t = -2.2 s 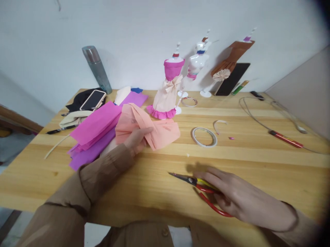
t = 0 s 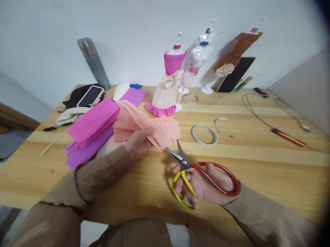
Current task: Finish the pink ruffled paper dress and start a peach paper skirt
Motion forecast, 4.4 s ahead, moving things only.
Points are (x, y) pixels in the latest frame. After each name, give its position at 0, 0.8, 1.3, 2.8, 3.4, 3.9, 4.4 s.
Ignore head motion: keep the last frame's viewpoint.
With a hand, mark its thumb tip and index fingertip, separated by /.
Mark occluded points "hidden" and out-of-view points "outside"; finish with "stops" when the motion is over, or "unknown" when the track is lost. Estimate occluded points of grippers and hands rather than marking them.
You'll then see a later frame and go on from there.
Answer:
red and yellow handled scissors: (192, 169) (192, 169) (192, 169) (195, 166) (197, 166) stops
left hand: (155, 127)/(161, 126) (157, 127)/(164, 126) (158, 127)/(166, 128) (166, 133)/(170, 132) (164, 132)/(169, 131) (168, 140)/(168, 139) (167, 141)/(168, 146)
right hand: (205, 162)/(176, 172) (204, 161)/(179, 172) (203, 163)/(177, 173) (205, 162)/(178, 165) (207, 162)/(185, 168) (208, 159)/(181, 162) (208, 160)/(185, 165)

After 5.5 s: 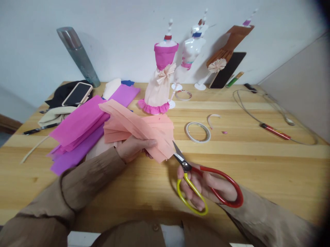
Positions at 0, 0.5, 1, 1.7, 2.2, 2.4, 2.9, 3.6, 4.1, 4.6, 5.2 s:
peach crepe paper sheet: (140, 128) (141, 130) (141, 131) (141, 132) (141, 131) (140, 133) (141, 134) stops

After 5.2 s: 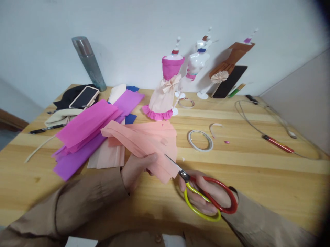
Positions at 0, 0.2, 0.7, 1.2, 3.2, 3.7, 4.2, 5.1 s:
red and yellow handled scissors: (191, 181) (193, 182) (192, 182) hidden (202, 169) stops
peach crepe paper sheet: (144, 141) (144, 140) (144, 142) (144, 142) (143, 140) (137, 139) (135, 140) (138, 139)
mini mannequin in pink ruffled dress: (167, 88) (167, 88) (167, 88) (167, 88) (167, 88) (162, 88) (155, 68) (153, 68)
left hand: (161, 154)/(161, 155) (160, 152)/(160, 154) (161, 155)/(162, 159) (162, 156)/(165, 168) (159, 149)/(154, 154) (160, 156)/(157, 151) (157, 155)/(158, 155) (159, 154)/(157, 151)
right hand: (195, 175)/(182, 191) (198, 176)/(182, 191) (190, 196)/(174, 195) unknown

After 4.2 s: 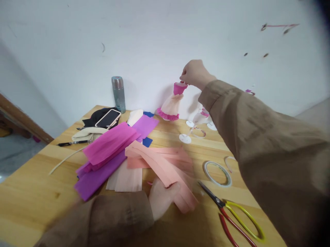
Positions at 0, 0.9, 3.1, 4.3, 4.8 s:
peach crepe paper sheet: (162, 166) (165, 165) (135, 147) (145, 154) (145, 154)
white mini mannequin with blue collar: (203, 115) (203, 115) (195, 152) (192, 136) (194, 141)
thin pink tape strip: hidden hidden (129, 142) (164, 154) hidden
left hand: (178, 185)/(179, 184) (180, 183)/(177, 180) (152, 150)/(147, 152) (198, 158)/(184, 157) (204, 156)/(193, 158)
right hand: (184, 78)/(183, 80) (244, 89)/(243, 85) (187, 173)/(186, 179) (185, 175)/(190, 181) (190, 181)/(196, 185)

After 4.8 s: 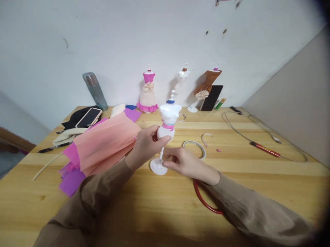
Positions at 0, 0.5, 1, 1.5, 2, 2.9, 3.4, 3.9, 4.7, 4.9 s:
white mini mannequin with blue collar: (168, 126) (179, 137) (176, 136) (176, 141) (175, 143) (175, 132) (180, 135) (181, 134) (182, 132) (182, 132)
thin pink tape strip: hidden hidden hidden hidden hidden (151, 147) (157, 150) (187, 142) (183, 138) (183, 138)
left hand: (169, 137)/(161, 140) (181, 152)/(168, 154) (178, 149)/(172, 151) (182, 154)/(177, 163) (174, 150)/(181, 159) (165, 143)/(163, 144) (167, 146)/(170, 147) unknown
right hand: (164, 161)/(170, 164) (175, 138)/(176, 138) (175, 139)/(176, 137) (184, 140)/(175, 142) (179, 140)/(180, 148) (171, 153)/(171, 156) (166, 154)/(164, 158) (188, 144)/(190, 150) (186, 140)/(191, 147) (186, 140)/(192, 148)

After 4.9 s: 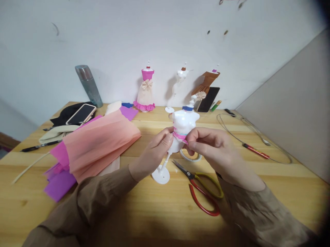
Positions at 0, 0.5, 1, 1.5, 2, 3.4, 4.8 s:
white mini mannequin with blue collar: (180, 133) (180, 133) (182, 138) (186, 156) (168, 131) (184, 116) (164, 131)
thin pink tape strip: (182, 140) (182, 139) (181, 140) (184, 158) (169, 132) (182, 120) hidden
left hand: (173, 133)/(183, 134) (175, 133)/(180, 140) (176, 133)/(187, 143) (181, 147)/(190, 165) (168, 130)/(177, 131) (140, 122)/(142, 117) (156, 129)/(156, 131)
right hand: (185, 142)/(191, 150) (187, 141)/(192, 149) (185, 140)/(192, 146) (189, 164)/(185, 147) (185, 127)/(179, 131) (170, 129)/(174, 124) (173, 132)/(176, 133)

